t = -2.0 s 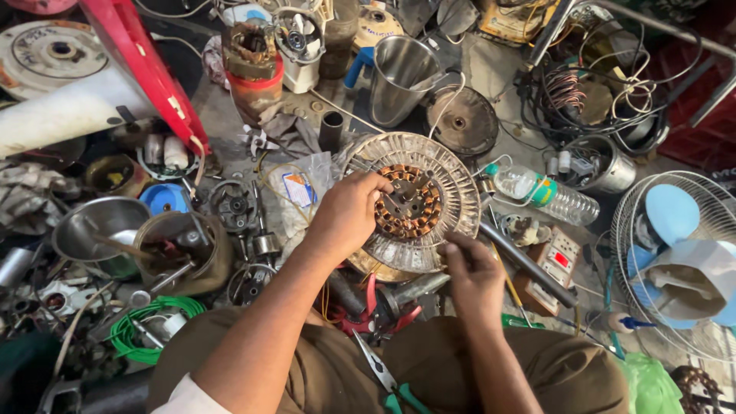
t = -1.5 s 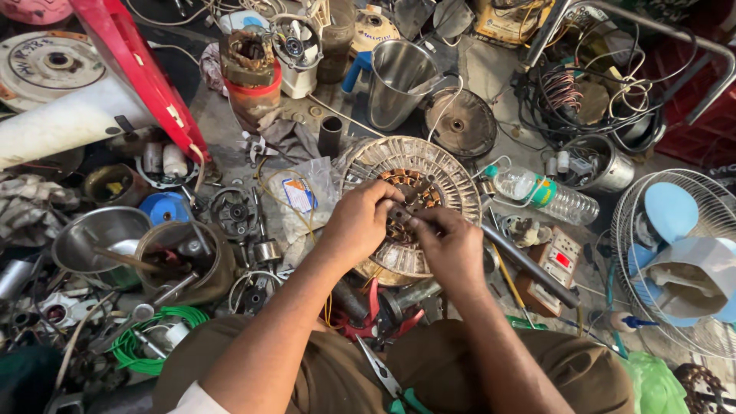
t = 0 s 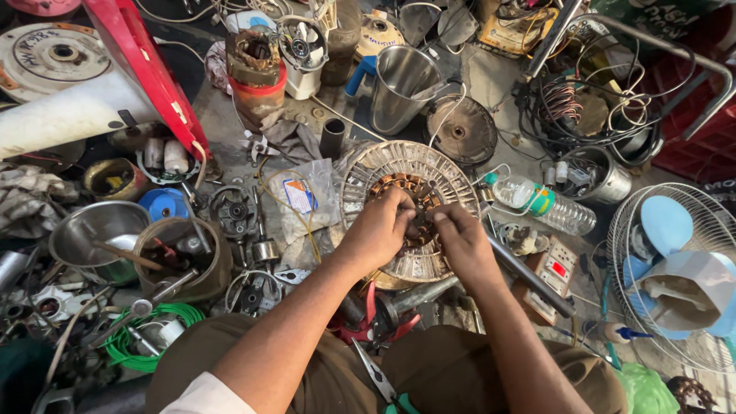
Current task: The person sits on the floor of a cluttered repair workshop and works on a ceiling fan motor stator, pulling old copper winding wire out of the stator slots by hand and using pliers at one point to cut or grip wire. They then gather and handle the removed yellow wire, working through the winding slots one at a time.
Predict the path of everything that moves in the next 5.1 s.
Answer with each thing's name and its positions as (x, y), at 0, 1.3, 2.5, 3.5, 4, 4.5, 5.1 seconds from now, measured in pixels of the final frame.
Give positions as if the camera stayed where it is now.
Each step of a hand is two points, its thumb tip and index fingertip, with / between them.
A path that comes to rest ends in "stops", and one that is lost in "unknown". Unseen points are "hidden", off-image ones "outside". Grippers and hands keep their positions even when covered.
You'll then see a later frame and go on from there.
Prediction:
left hand: (412, 212)/(407, 206) (411, 207)/(404, 201) (433, 315)/(429, 314) (406, 277)/(400, 265) unknown
right hand: (436, 221)/(432, 221) (418, 230)/(418, 228) (432, 344)/(432, 323) (509, 350)/(500, 346) outside (489, 388)/(476, 368) (561, 311)/(569, 304)

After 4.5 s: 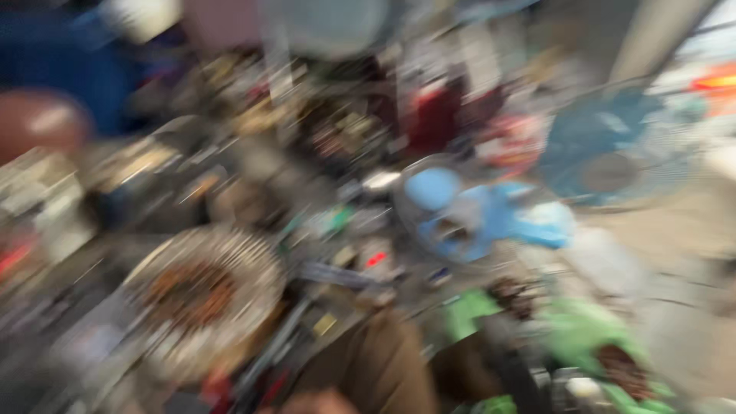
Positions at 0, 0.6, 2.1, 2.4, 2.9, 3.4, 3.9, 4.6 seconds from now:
left hand: (295, 386)/(275, 361) outside (214, 317)/(204, 312) stops
right hand: (297, 391)/(284, 384) (372, 292)/(374, 283) (280, 315)/(279, 308) (242, 294)/(246, 292) (233, 305)/(235, 304) (285, 273)/(281, 273) (230, 299)/(229, 290) (222, 305)/(215, 297)

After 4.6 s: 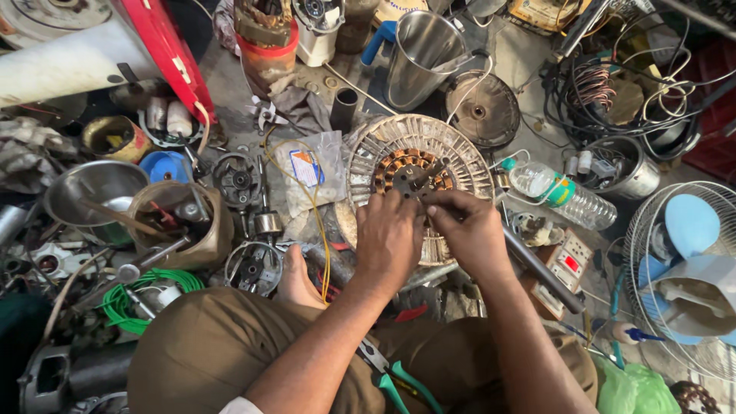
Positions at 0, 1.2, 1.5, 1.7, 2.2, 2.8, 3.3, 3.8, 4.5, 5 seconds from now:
left hand: (419, 221)/(415, 210) (411, 221)/(415, 208) (408, 218)/(408, 211) (412, 222)/(409, 212) (392, 219)/(391, 205) (385, 223)/(393, 203) (406, 228)/(409, 212) (424, 221)/(419, 206) (436, 219)/(433, 209) (437, 220)/(435, 212)
right hand: (430, 213)/(426, 200) (456, 209)/(455, 203) (430, 216)/(433, 208) (448, 212)/(450, 206) (470, 221)/(469, 201) (419, 217)/(412, 203) (426, 213)/(432, 208) (439, 214)/(436, 202) (452, 206)/(445, 201) (444, 222)/(442, 211)

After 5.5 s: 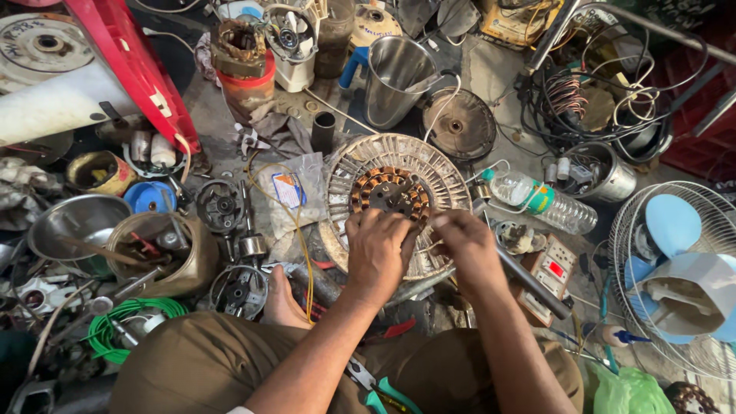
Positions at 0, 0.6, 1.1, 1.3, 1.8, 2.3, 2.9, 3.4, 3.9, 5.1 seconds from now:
right hand: (443, 218)/(437, 216) (434, 229)/(431, 226) (461, 238)/(464, 219) (429, 232)/(428, 214) (459, 221)/(459, 210) (487, 219)/(486, 211) (423, 229)/(422, 220) (427, 223)/(425, 213) (478, 216)/(483, 195) (425, 226)/(427, 219)

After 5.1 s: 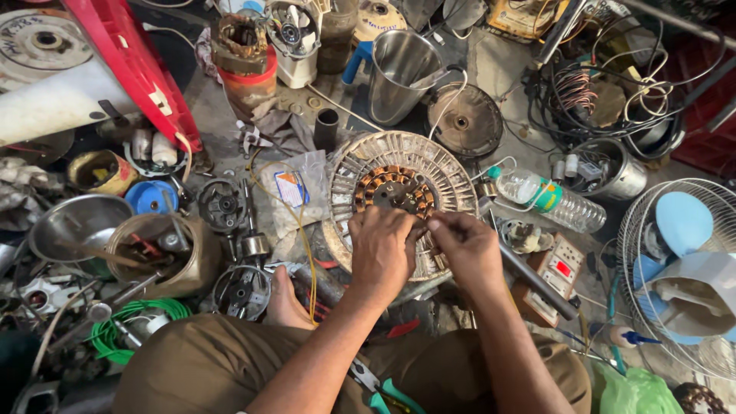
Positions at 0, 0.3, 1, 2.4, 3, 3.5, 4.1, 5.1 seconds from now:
left hand: (412, 239)/(414, 222) (419, 235)/(420, 225) (378, 228)/(372, 217) (395, 251)/(407, 236) (396, 252)/(402, 241) (399, 248)/(411, 239) (392, 249)/(398, 237) (393, 251)/(399, 239)
right hand: (430, 225)/(432, 218) (490, 246)/(484, 244) (474, 270)/(469, 264) (410, 242)/(406, 241) (410, 248)/(409, 239) (428, 254)/(423, 247) (406, 241)/(402, 238) (416, 245)/(417, 237)

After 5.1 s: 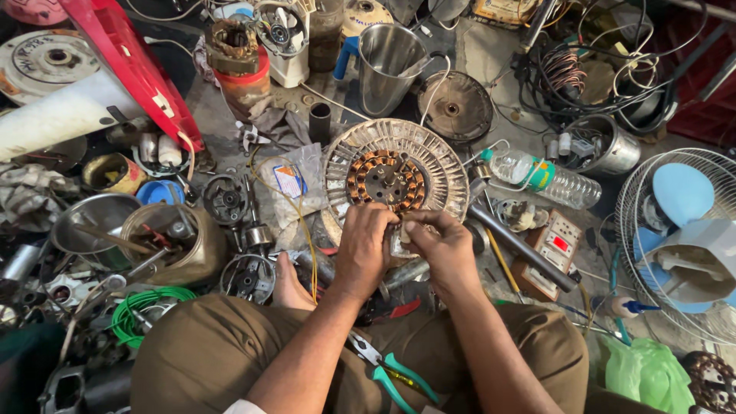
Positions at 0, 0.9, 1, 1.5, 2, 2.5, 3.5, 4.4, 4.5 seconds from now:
yellow insulated wire: (304, 222) (304, 222) (304, 222) (304, 222) (304, 222) (304, 222) (304, 220) (277, 248) (244, 224)
left hand: (389, 230)/(393, 217) (390, 231)/(392, 216) (389, 230)/(392, 215) (387, 232)/(394, 216) (382, 231)/(392, 212) (385, 231)/(392, 216) (337, 227)/(295, 213) (273, 269)/(294, 252) (239, 238)/(269, 241)
right hand: (412, 224)/(413, 217) (405, 227)/(408, 219) (404, 226)/(405, 218) (433, 227)/(433, 219) (435, 227)/(439, 215) (432, 229)/(436, 217) (421, 302)/(420, 281) (348, 328)/(345, 301) (353, 325)/(354, 277)

